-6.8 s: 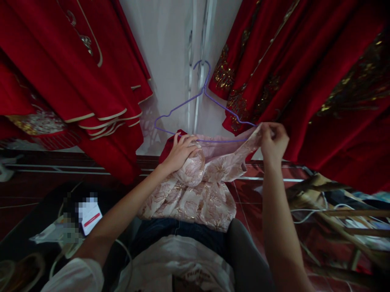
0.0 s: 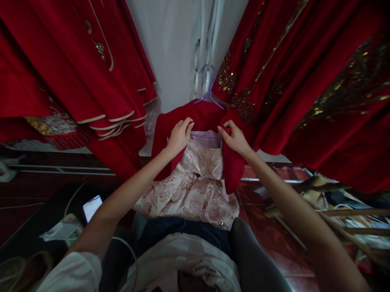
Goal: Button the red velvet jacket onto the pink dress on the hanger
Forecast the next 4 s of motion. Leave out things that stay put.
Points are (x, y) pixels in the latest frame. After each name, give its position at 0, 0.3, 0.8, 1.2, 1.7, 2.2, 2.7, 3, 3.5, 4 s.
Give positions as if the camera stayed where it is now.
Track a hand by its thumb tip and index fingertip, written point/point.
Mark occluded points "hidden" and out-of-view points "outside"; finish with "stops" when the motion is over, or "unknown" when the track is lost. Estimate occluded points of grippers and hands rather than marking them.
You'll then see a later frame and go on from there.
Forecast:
red velvet jacket: (201, 126) (203, 142) stops
left hand: (195, 126)/(196, 126) (198, 137)/(200, 133) (197, 143)/(196, 141) (197, 142)/(199, 140) (200, 142)/(200, 139) (200, 142)/(203, 141) (203, 146)/(206, 140) (203, 152)/(204, 147) (190, 151)/(203, 151) (194, 157)/(195, 153)
right hand: (217, 128)/(223, 130) (200, 134)/(206, 132) (204, 141)/(206, 137) (205, 139)/(204, 137) (205, 139)/(203, 133) (205, 141)/(204, 134) (206, 148)/(214, 131) (215, 156)/(217, 144) (208, 157)/(206, 145) (196, 161)/(201, 154)

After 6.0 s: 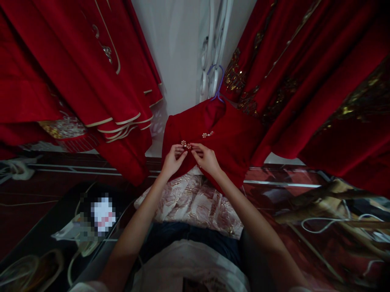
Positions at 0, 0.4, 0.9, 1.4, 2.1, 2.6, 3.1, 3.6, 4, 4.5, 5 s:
left hand: (185, 153)/(183, 149) (179, 164)/(177, 161) (192, 173)/(192, 166) (191, 174)/(189, 171) (193, 175)/(194, 172) (194, 172)/(194, 171) (197, 176)/(196, 173) (200, 174)/(196, 173) (200, 175)/(197, 174) (201, 174)/(198, 174) (199, 172)/(197, 172)
right hand: (193, 152)/(190, 145) (202, 172)/(205, 164) (211, 172)/(210, 167) (196, 174)/(194, 168) (199, 169)/(194, 167) (204, 166)/(200, 162) (216, 159)/(213, 158) stops

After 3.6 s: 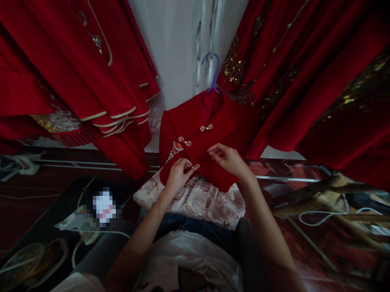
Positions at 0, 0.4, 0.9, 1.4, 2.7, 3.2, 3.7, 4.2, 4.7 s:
left hand: (195, 168)/(192, 167) (195, 169)/(192, 168) (196, 167)/(193, 168) (194, 166)/(193, 166) (194, 166)/(193, 166) (185, 144)/(187, 141) (200, 137)/(202, 131) (209, 129)/(210, 129) (192, 125)/(189, 127)
right hand: (211, 153)/(208, 153) (210, 154)/(207, 153) (210, 154)/(207, 153) (210, 154)/(207, 154) (201, 165)/(198, 163) (208, 161)/(205, 160) (209, 161)/(206, 160) (210, 158)/(207, 156) (203, 122)/(220, 116)

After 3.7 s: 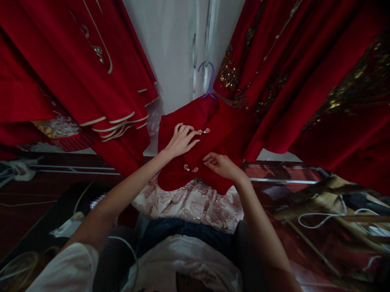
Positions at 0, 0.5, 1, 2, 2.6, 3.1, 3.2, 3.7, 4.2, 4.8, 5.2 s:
pink brocade dress: (190, 203) (190, 203) (190, 203) (194, 178) (195, 179) (194, 184) (194, 184) (196, 184) (195, 184) stops
red velvet jacket: (204, 143) (204, 143) (201, 143) (204, 121) (164, 164) stops
purple hanger: (209, 92) (209, 92) (209, 92) (209, 92) (209, 92) (209, 92) (209, 92) (209, 92) (209, 92) (206, 115) (206, 113)
left hand: (197, 141)/(199, 134) (205, 133)/(207, 133) (189, 129)/(187, 131) (171, 123)/(168, 120) (160, 119)/(163, 119) (177, 144)/(184, 141) (185, 142)/(190, 140) (191, 151)/(194, 152) (190, 149)/(193, 151) (199, 154)/(198, 152) (186, 144)/(186, 144)
right hand: (206, 164)/(203, 163) (207, 161)/(204, 159) (200, 126)/(216, 120) (236, 114)/(242, 128) (257, 120)/(254, 122) (231, 141)/(230, 143) (233, 139)/(232, 141) (271, 135)/(267, 136) (276, 136)/(274, 136) (242, 109)/(243, 110) (243, 113)/(244, 117)

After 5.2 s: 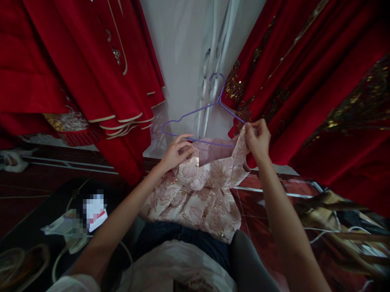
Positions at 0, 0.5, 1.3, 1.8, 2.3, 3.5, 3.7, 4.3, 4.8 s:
red velvet jacket: (167, 166) (167, 166) (167, 166) (167, 163) (156, 159) (178, 146) (178, 146) (172, 142) (176, 138)
left hand: (192, 149)/(191, 149) (155, 137)/(159, 138) (183, 117)/(182, 117) (165, 165)/(166, 157) (164, 129)/(166, 132) (192, 119)/(191, 122) (189, 119)/(187, 122) (183, 118)/(183, 119) (183, 119)/(184, 120)

